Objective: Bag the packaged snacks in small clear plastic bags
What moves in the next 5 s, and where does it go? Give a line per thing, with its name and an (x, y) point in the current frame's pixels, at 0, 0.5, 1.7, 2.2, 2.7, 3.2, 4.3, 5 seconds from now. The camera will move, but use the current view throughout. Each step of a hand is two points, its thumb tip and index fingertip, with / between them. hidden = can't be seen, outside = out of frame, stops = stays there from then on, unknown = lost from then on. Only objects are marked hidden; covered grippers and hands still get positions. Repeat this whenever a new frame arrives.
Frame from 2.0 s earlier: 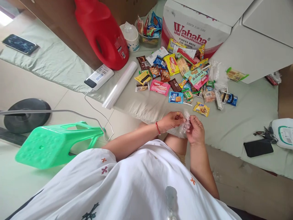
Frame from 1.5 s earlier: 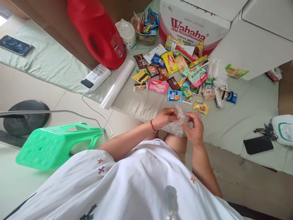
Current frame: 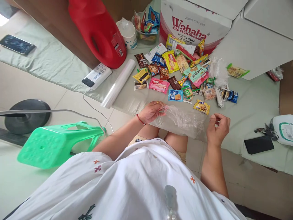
clear plastic wrap sheet: (184, 120) (177, 115) (179, 115) (181, 119) (176, 117) (182, 118) (176, 119) (178, 116)
bunch of crumpled clear plastic: (220, 73) (220, 73) (220, 73) (220, 73) (220, 73) (220, 73) (220, 73) (224, 61)
left hand: (165, 105)/(161, 109) (166, 103)/(163, 107) (180, 121)/(177, 124) (167, 118)/(159, 120) (156, 102)/(155, 101) unknown
right hand: (211, 116)/(212, 115) (173, 126)/(183, 116) (190, 121)/(190, 123) (206, 122)/(206, 126) (199, 109)/(198, 113) (203, 104)/(202, 108) (218, 81)/(237, 75) (221, 69)/(236, 60)

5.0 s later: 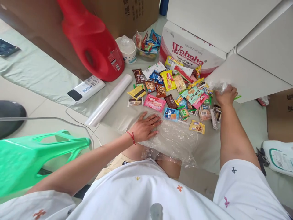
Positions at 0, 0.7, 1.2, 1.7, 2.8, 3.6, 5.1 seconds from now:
clear plastic wrap sheet: (173, 138) (172, 141) (169, 141) (158, 141) (163, 141) (168, 142) (170, 144)
pink wafer packet: (201, 101) (194, 118) (188, 132) (168, 147) (169, 142) (184, 144) (167, 137)
mint green snack packet: (194, 95) (198, 92) (192, 121) (171, 135) (209, 152) stops
bunch of crumpled clear plastic: (218, 86) (223, 94) stops
left hand: (158, 131)/(162, 122) (158, 132)/(163, 122) (158, 133)/(164, 122) (157, 134)/(163, 121) (158, 136)/(164, 122) (158, 136)/(165, 123) (156, 155)/(164, 143)
right hand: (216, 92)/(229, 85) (191, 94)/(205, 93) (195, 122)/(199, 116) (178, 136)/(179, 133) (169, 148)/(177, 134) (178, 140)/(186, 131) (177, 159)/(173, 156)

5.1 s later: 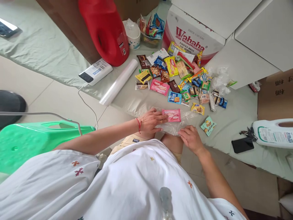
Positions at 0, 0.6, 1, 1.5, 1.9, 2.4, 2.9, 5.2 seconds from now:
clear plastic wrap sheet: (174, 122) (171, 115) (172, 114) (171, 114) (167, 114) (166, 111) (171, 110) hidden
pink wafer packet: (172, 116) (170, 114) (168, 113) (167, 114) (169, 113) (166, 110) (171, 110) hidden
left hand: (162, 130)/(169, 122) (161, 114)/(163, 115) (158, 109)/(158, 106) (157, 113)/(161, 112) (162, 111)/(166, 110) (166, 124)/(171, 115) (167, 117)/(173, 111) (165, 115)/(165, 116)
right hand: (181, 133)/(176, 133) (181, 112)/(181, 112) (181, 116)/(186, 109) (179, 114)/(180, 114) (164, 118)/(162, 112) (170, 122)/(168, 110) (178, 121)/(182, 106) (220, 82)/(221, 85)

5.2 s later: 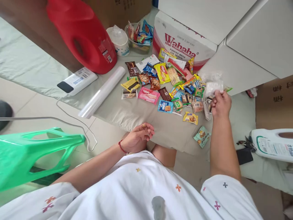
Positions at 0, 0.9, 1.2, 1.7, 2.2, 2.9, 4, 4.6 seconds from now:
clear plastic wrap sheet: (213, 87) (166, 130) (167, 130) (171, 130) (172, 127) (166, 129) (169, 132) (168, 131)
left hand: (152, 129)/(153, 129) (160, 121)/(157, 123) (161, 118)/(155, 124) (162, 131)/(159, 131) (154, 117)/(159, 118) (152, 123)/(148, 124) (149, 118)/(145, 121) (152, 121)/(153, 120)
right hand: (213, 90)/(214, 94) (177, 128)/(178, 133) (181, 125)/(183, 129) (192, 127)/(192, 129) (176, 132)/(175, 132) (183, 135)/(185, 134) (196, 131)/(197, 135) (185, 120)/(184, 121)

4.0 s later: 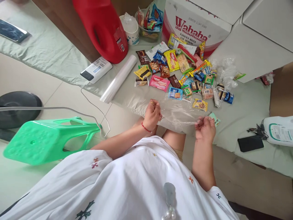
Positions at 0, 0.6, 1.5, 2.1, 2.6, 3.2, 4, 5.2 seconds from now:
clear plastic wrap sheet: (179, 115) (179, 114) (172, 113) (170, 114) (168, 115) (176, 109) (168, 105) (182, 114)
pink wafer packet: (159, 83) (159, 83) (159, 83) (173, 104) (173, 111) (173, 111) (173, 109) (176, 111)
left hand: (162, 101)/(158, 105) (165, 104)/(165, 103) (157, 122)/(165, 107) unknown
right hand: (206, 115)/(206, 119) (195, 105)/(194, 107) (182, 97)/(180, 94) (172, 111)/(171, 96) (182, 136)/(177, 130) (192, 105)/(192, 101) (176, 118)/(167, 113) (186, 116)/(186, 116)

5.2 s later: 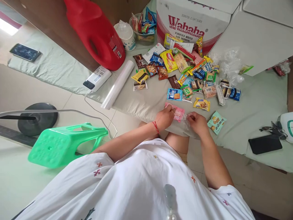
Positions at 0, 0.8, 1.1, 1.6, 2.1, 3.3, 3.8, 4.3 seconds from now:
clear plastic wrap sheet: (179, 116) (172, 114) (171, 115) (169, 109) (166, 110) hidden (274, 66) (274, 66)
pink wafer packet: (176, 112) (173, 114) (172, 115) (170, 109) (167, 110) hidden (274, 66) (274, 66)
bunch of crumpled clear plastic: (231, 67) (231, 67) (231, 67) (231, 67) (231, 67) (231, 67) (231, 67) (242, 56)
left hand: (173, 115)/(175, 113) (177, 115)/(175, 115) (171, 111)/(172, 110) (162, 102)/(162, 99) (172, 104)/(175, 101) (155, 110)/(154, 105) (152, 108)/(155, 108) (154, 108)/(157, 109)
right hand: (187, 117)/(188, 117) (191, 105)/(181, 107) (175, 123)/(172, 109) (172, 113)/(169, 106) (175, 112)/(175, 107) unknown

